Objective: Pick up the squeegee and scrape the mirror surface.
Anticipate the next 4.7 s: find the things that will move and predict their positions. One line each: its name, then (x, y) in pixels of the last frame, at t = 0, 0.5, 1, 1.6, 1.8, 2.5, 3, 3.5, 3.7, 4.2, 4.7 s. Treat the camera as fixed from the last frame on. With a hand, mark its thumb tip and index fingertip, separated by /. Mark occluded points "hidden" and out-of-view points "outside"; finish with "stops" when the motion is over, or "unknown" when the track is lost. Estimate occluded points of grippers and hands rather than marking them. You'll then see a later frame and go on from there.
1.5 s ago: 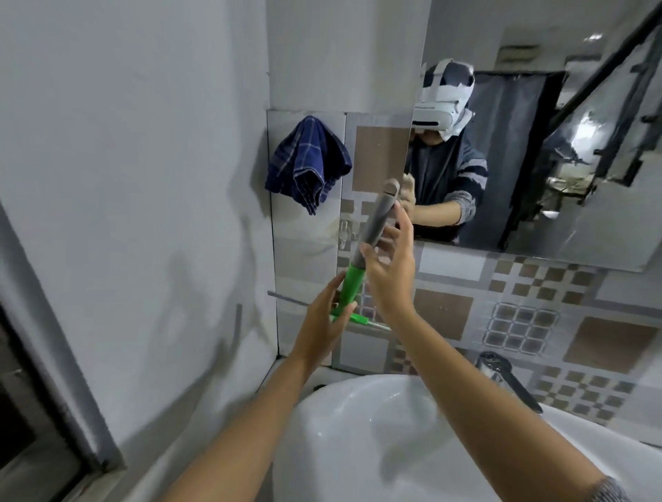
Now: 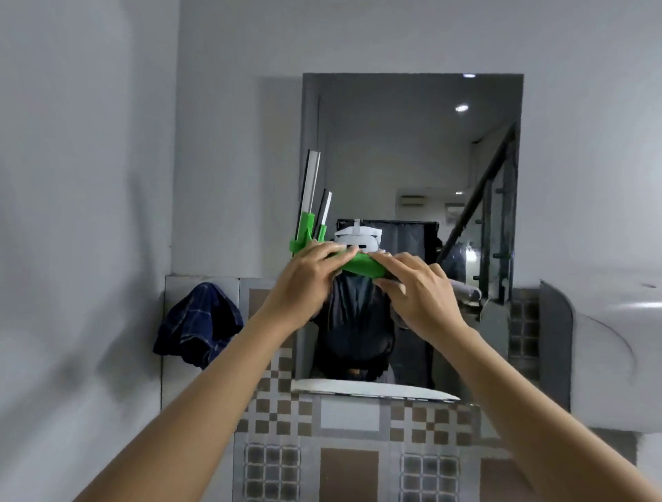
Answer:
green squeegee with gray handle: (358, 265) (357, 147) (347, 142) (357, 136) (376, 136) (471, 140) (486, 157) (491, 192) (482, 207) (445, 228) (385, 236)
left hand: (330, 266)/(351, 238) (342, 241)/(325, 214) (337, 253)/(318, 220) (338, 258)/(320, 228) (337, 258)/(319, 229) (337, 258)/(316, 231) (337, 258)/(318, 232) (335, 264)/(317, 229) (335, 264)/(318, 229) (332, 266)/(318, 230) (328, 279)/(316, 241)
right hand: (377, 275)/(371, 247) (372, 152)/(365, 137) (368, 142)/(360, 132) (380, 134)/(376, 141) (397, 136)/(389, 135) (496, 150)/(486, 138) (505, 174)/(496, 173) (494, 217)/(490, 214) (483, 232)/(479, 226) (437, 244)/(436, 254) (376, 245)/(378, 257)

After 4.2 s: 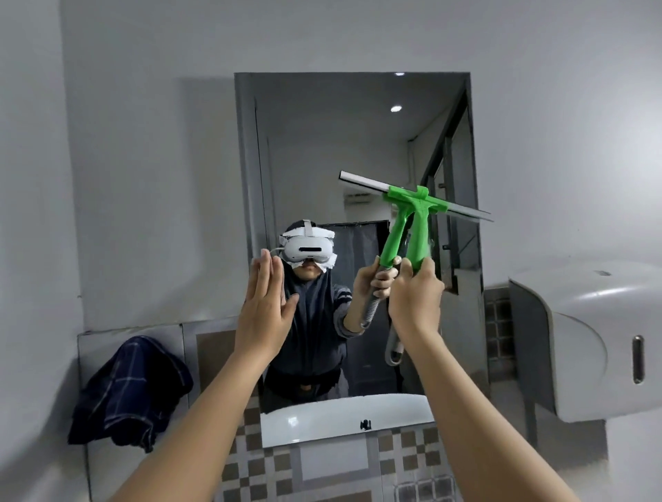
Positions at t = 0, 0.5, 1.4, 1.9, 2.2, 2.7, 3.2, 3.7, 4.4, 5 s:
green squeegee with gray handle: (418, 240) (358, 256) (338, 281) (360, 284) (379, 279) (415, 285) (442, 301) (449, 318) (440, 367) (377, 381)
left hand: (295, 294)/(274, 254) (292, 310)/(274, 267) (308, 343)/(281, 307) (314, 357)/(283, 327) (320, 363)/(288, 331) (325, 360)/(284, 331) (319, 364)/(286, 334) (320, 367)/(285, 334) (314, 370)/(284, 336) (304, 382)/(285, 346)
right hand: (411, 258)/(409, 268) (345, 267)/(348, 280) (338, 310)/(351, 304) (373, 307)/(379, 285) (397, 296)/(399, 270) (441, 303)/(438, 279) (465, 322)/(464, 293) (461, 341)/(468, 317) (436, 390)/(443, 390) (363, 389)/(358, 401)

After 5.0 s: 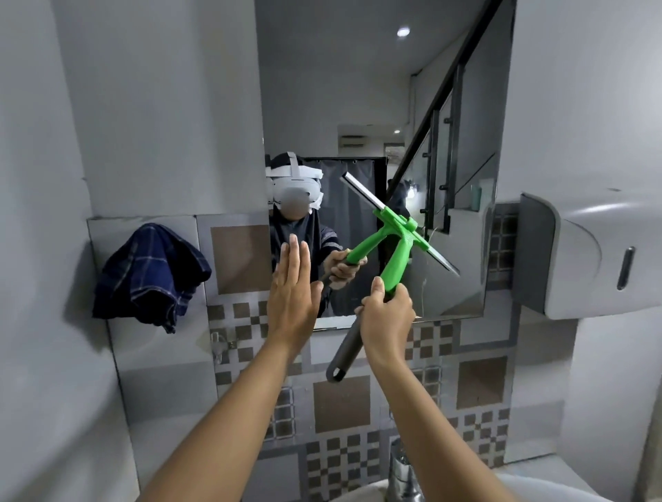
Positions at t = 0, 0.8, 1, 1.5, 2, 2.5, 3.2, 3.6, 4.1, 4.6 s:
green squeegee with gray handle: (393, 271) (350, 266) (357, 267) (375, 261) (391, 253) (426, 267) (465, 311) (458, 321) (414, 345) (366, 370)
left hand: (318, 278)/(300, 243) (319, 303)/(298, 270) (325, 306)/(300, 275) (332, 311)/(299, 287) (333, 314)/(297, 294) (315, 312)/(285, 288) (302, 234)/(280, 202) (304, 234)/(281, 200) (303, 239)/(281, 200) (298, 245)/(279, 207)
right hand: (380, 277)/(373, 289) (342, 287)/(352, 286) (357, 290)/(369, 274) (386, 283)/(393, 255) (419, 290)/(426, 263) (452, 301)/(457, 277) (476, 338)/(481, 327) (459, 344)/(464, 345) (399, 360)/(397, 369) (352, 390)/(357, 397)

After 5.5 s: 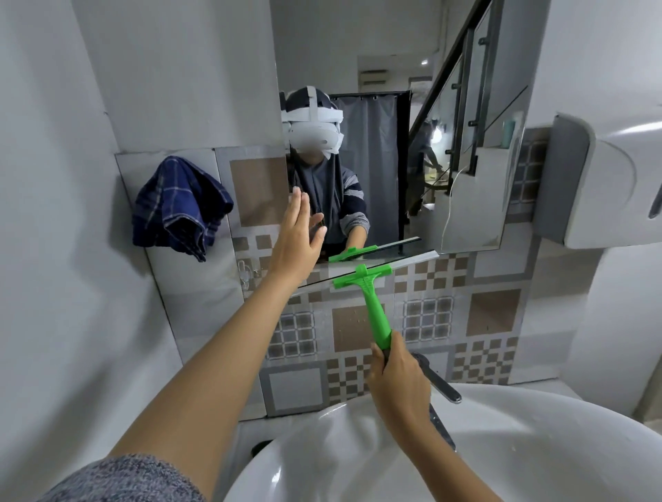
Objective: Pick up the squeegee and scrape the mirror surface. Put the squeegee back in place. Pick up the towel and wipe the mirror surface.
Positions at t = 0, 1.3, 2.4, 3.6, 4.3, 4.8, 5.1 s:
green squeegee with gray handle: (379, 321) (280, 269) (238, 372) (248, 359) stops
dark blue plaid towel: (180, 206) (180, 206) (180, 206) (180, 206) (199, 213) (299, 195) (384, 206)
left hand: (322, 225)/(303, 190) (274, 300)/(263, 270) (252, 400)/(235, 365) (141, 236)/(134, 217) (181, 168)/(184, 150) (274, 148)/(270, 135) (351, 168)/(353, 153)
right hand: (377, 341)/(384, 340) (293, 244)/(328, 186) (242, 362)/(253, 315) (214, 253)/(224, 222) (218, 163)/(200, 154) (320, 123)/(297, 112) (403, 135)/(380, 124)

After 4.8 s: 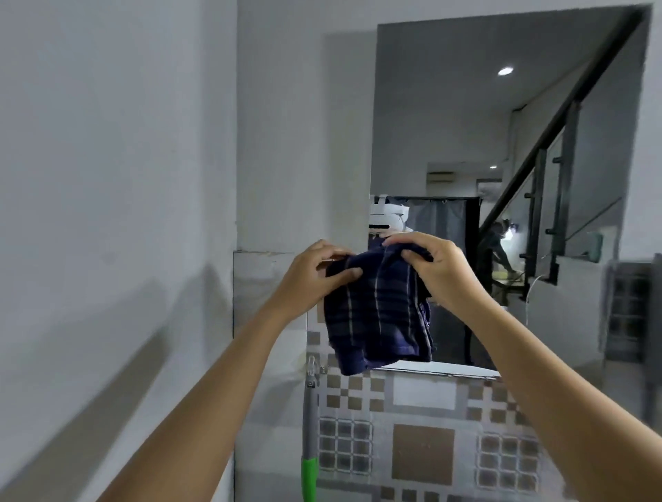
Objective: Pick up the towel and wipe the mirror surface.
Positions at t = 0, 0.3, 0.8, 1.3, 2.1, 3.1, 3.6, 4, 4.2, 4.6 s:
dark blue plaid towel: (379, 307) (463, 332) (504, 226) (499, 146) (460, 162) (533, 73) (547, 124) (425, 120) (404, 157) (550, 165)
left hand: (365, 270)/(362, 257) (435, 297)/(436, 281) (502, 181)/(503, 167) (506, 91)/(504, 82) (431, 107)/(432, 98) (408, 182)/(393, 149) (415, 202)/(398, 170) (415, 243)/(403, 211) stops
right hand: (407, 252)/(387, 242) (486, 270)/(463, 260) (561, 178)/(534, 168) (508, 117)/(530, 87) (443, 137)/(504, 109) (511, 52)/(551, 3) (547, 93)/(603, 79) (401, 109)/(426, 69) (390, 160)/(392, 117) (528, 154)/(552, 111)

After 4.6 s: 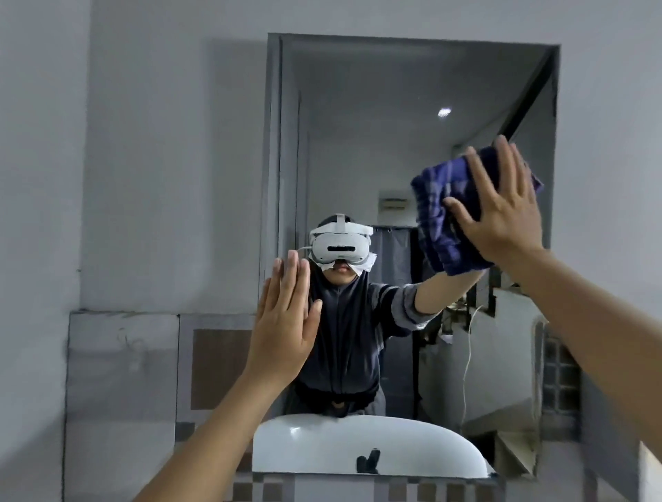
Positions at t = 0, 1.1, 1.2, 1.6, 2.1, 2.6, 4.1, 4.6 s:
dark blue plaid towel: (471, 209) (381, 310) (424, 309) (482, 334) (354, 340) (378, 415) (310, 474) (301, 483)
left hand: (317, 302)/(301, 260) (311, 404)/(285, 358) (310, 403)/(285, 357) (300, 295)/(291, 256) (298, 263)/(291, 219) (305, 285)/(292, 245) (269, 458)/(264, 441) (268, 442)/(269, 427)
right hand: (445, 196)/(468, 149) (360, 324)/(353, 270) (393, 317)/(393, 263) (478, 314)/(527, 298) (329, 322)/(373, 294) (356, 426)/(352, 371) (284, 453)/(324, 415) (292, 479)/(331, 425)

